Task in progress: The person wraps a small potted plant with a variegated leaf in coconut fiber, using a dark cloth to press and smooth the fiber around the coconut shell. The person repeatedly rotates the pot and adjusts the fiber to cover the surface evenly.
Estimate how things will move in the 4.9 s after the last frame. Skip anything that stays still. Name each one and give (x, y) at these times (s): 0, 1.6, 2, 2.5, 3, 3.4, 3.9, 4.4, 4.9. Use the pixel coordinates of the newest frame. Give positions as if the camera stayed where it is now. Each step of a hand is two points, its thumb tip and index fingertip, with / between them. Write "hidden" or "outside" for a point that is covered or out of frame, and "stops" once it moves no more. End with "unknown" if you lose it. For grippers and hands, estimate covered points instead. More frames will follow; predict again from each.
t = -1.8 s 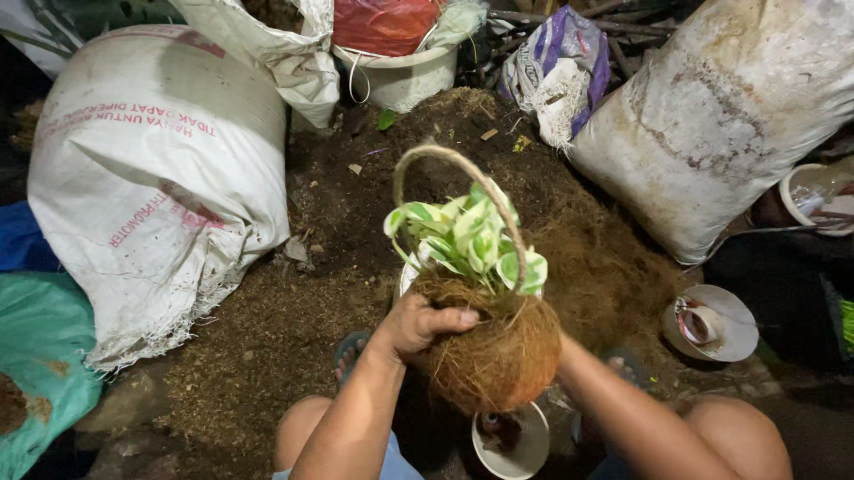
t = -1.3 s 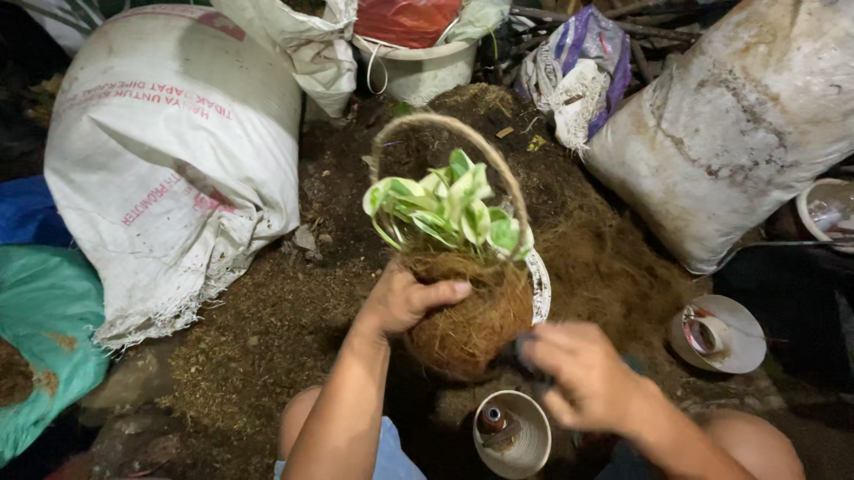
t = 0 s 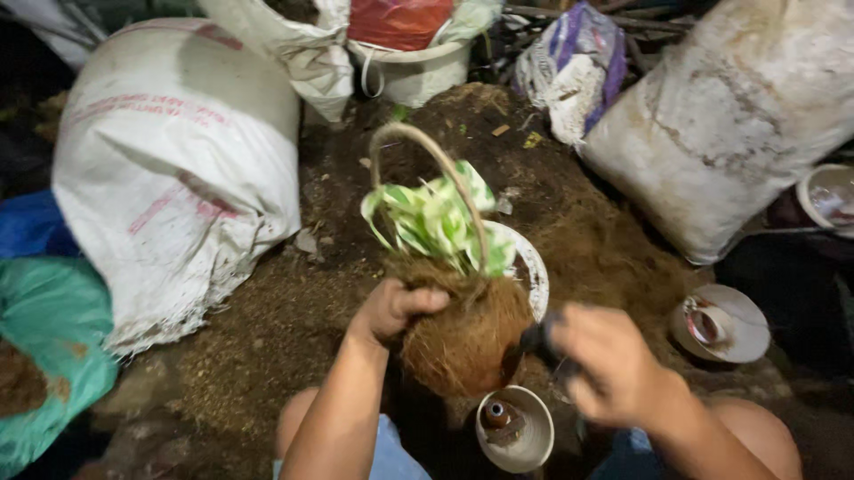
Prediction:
variegated plant in coconut fiber ball with rope handle: (463, 323) (462, 323) (493, 354) (476, 298) (509, 333) (514, 294) (500, 302) (466, 269) (544, 343)
dark cloth: (542, 339) (497, 448) (527, 279) (504, 410) hidden hidden hidden (523, 364) (590, 244)
left hand: (434, 306)/(457, 272) (419, 254)/(455, 228) (452, 306)/(480, 275) (437, 300)/(446, 258) (475, 314)/(497, 289) (504, 300)/(499, 258) (463, 306)/(487, 270) (408, 239)/(473, 237) (477, 327)/(512, 292)
right hand: (571, 366)/(549, 328) (518, 454)/(520, 438) (523, 282)/(510, 272) (503, 419)/(505, 412) (519, 264)/(507, 269) (528, 278)/(507, 269) (514, 288)/(497, 293) (543, 382)/(523, 356) (573, 259)/(563, 242)

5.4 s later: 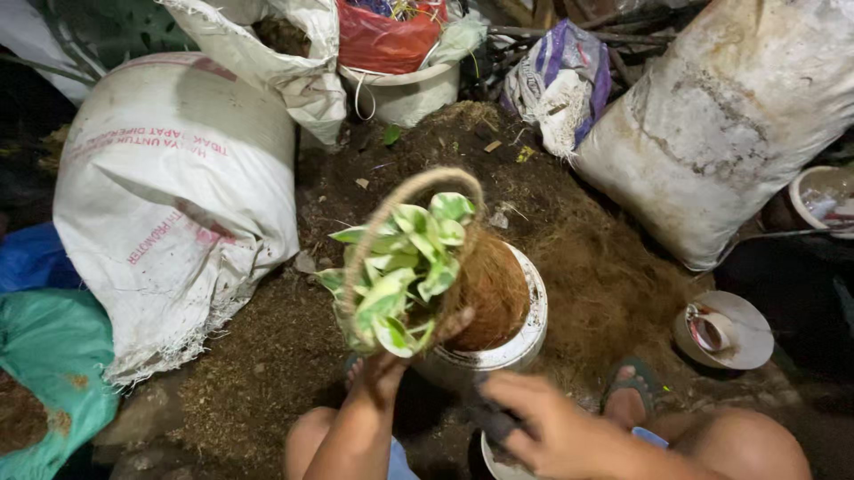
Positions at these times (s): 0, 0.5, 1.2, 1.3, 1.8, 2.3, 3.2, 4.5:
variegated plant in coconut fiber ball with rope handle: (467, 287) (519, 344) (510, 360) (517, 374) (464, 299) (504, 344) (506, 369) (488, 301)
dark cloth: (492, 415) (526, 350) (571, 265) (551, 255) (479, 418) (549, 258) hidden (528, 391)
left hand: (410, 285)/(444, 250) (443, 343)/(474, 301) (445, 350)/(477, 305) (451, 368)/(485, 323) (420, 301)/(439, 264) (443, 343)/(472, 300) (457, 378)/(488, 335) (480, 347)/(479, 306)
right hand: (504, 426)/(491, 405) (521, 276)/(503, 280) (572, 283)/(559, 272) (552, 271)/(535, 255) (483, 428)/(484, 415) (542, 270)/(527, 247) (530, 280)/(516, 266) (551, 410)/(543, 387)

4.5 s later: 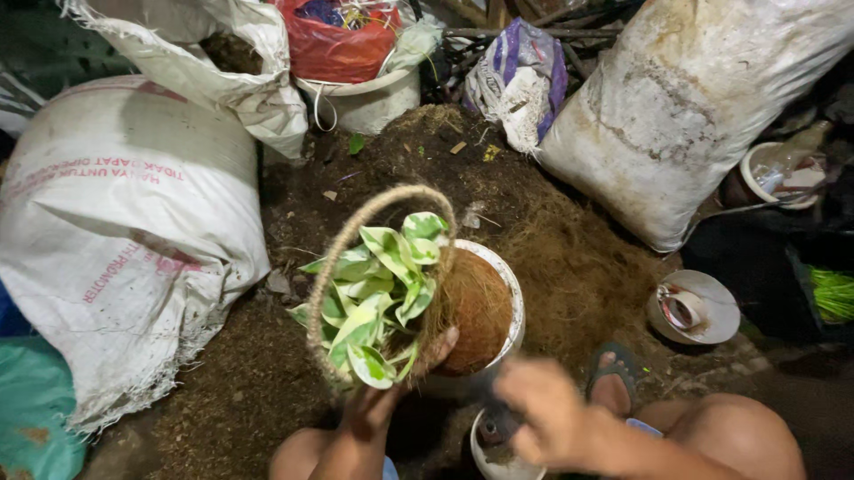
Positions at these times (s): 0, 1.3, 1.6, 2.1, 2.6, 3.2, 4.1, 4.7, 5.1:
variegated plant in coconut fiber ball with rope handle: (451, 309) (453, 310) (467, 325) hidden hidden hidden hidden hidden hidden
dark cloth: (496, 397) (463, 432) (542, 264) (498, 421) (514, 335) (528, 263) (565, 268) (579, 270) (579, 260)
left hand: (447, 357)/(443, 315) (448, 335)/(433, 301) (448, 346)/(444, 310) unknown
right hand: (521, 413)/(510, 391) (468, 438)/(462, 436) (547, 276)/(527, 258) (512, 429)/(496, 412) (466, 358)/(458, 351) (523, 266)/(514, 259) (565, 275)/(549, 264) (581, 279)/(562, 263) (581, 271)/(563, 256)

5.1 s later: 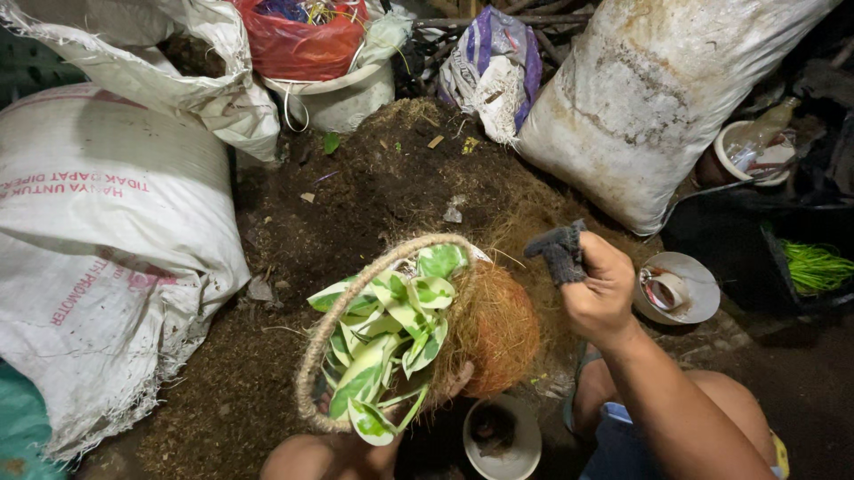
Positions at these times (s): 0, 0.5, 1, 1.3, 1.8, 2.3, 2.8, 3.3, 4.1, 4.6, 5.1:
variegated plant in coconut fiber ball with rope handle: hidden hidden hidden hidden hidden hidden hidden (422, 306) (431, 310) (423, 312) (462, 363)
dark cloth: (558, 251) (546, 278) (534, 308) (525, 313) (511, 321) (511, 279) (512, 247) (465, 408) (483, 382) (489, 311) (494, 258)
right hand: (560, 261)/(541, 247) (466, 324)/(456, 317) (548, 322)/(523, 304) (470, 274)/(453, 274) (531, 339)/(511, 320) (441, 364)/(434, 346) (508, 255)/(492, 248) (482, 424)/(462, 404) (504, 397)/(486, 384) (440, 410)/(431, 389) (502, 266)/(480, 257)

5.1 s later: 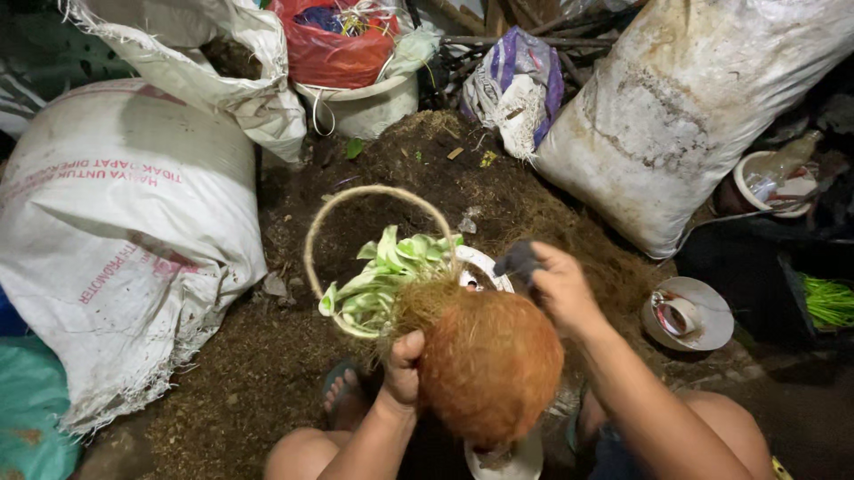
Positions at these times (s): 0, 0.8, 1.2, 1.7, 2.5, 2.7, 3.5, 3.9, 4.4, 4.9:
variegated plant in coconut fiber ball with rope handle: (483, 357) (475, 353) (504, 338) (503, 316) (449, 313) (471, 313) (466, 324) (475, 329) (483, 298) (479, 294)
dark cloth: (518, 263) (526, 309) hidden hidden (548, 274) (540, 286) (549, 262) (540, 285) (553, 283) (551, 285)
left hand: (414, 333)/(459, 296) (449, 335)/(452, 293) (450, 335)/(458, 295) (482, 351)/(436, 279) (365, 281)/(424, 269) (388, 287)/(436, 279) (389, 285)/(447, 284) (389, 283)/(448, 278) (440, 328)/(420, 274) (475, 356)/(399, 274)
right hand: (525, 271)/(504, 260) (504, 302)/(484, 304) (505, 303)/(479, 303) (501, 289)/(473, 287) (557, 272)/(513, 257) (529, 276)/(498, 269) (530, 276)/(504, 271) (535, 281)/(487, 275) (554, 283)/(508, 276) (551, 274)/(496, 266)

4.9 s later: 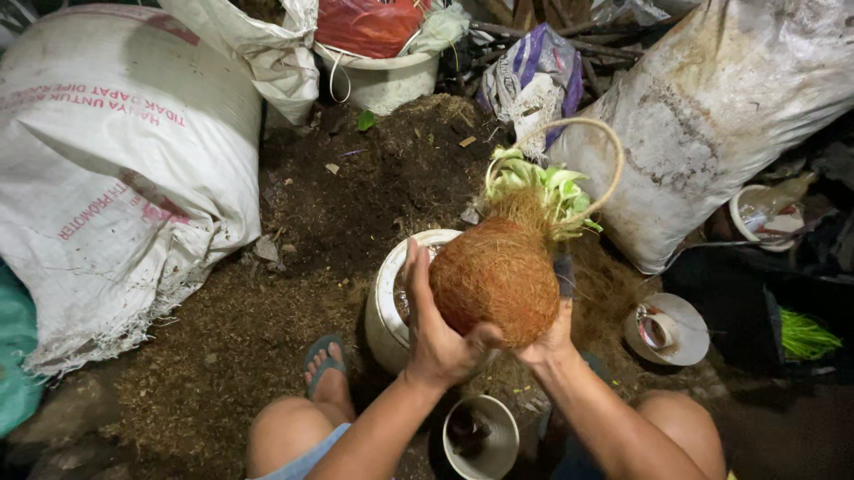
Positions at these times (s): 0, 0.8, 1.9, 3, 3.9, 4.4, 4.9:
variegated plant in coconut fiber ball with rope handle: (496, 277) (481, 296) (474, 303) (479, 304) (466, 313) (475, 338) (471, 295)
dark cloth: (564, 277) (567, 292) (556, 292) (562, 281) (523, 283) (521, 306) (538, 297)
left hand: (497, 336)/(421, 247) (400, 272)/(450, 248) (399, 272)/(465, 272) (422, 283)/(443, 264) (421, 286)/(440, 279) (454, 318)/(452, 300) (396, 285)/(439, 272)
right hand: (567, 266)/(510, 252) (565, 277)/(532, 253) (556, 279)/(522, 260) (561, 282)/(521, 263) (532, 277)/(508, 293) (521, 298)/(499, 292) (538, 290)/(511, 267)

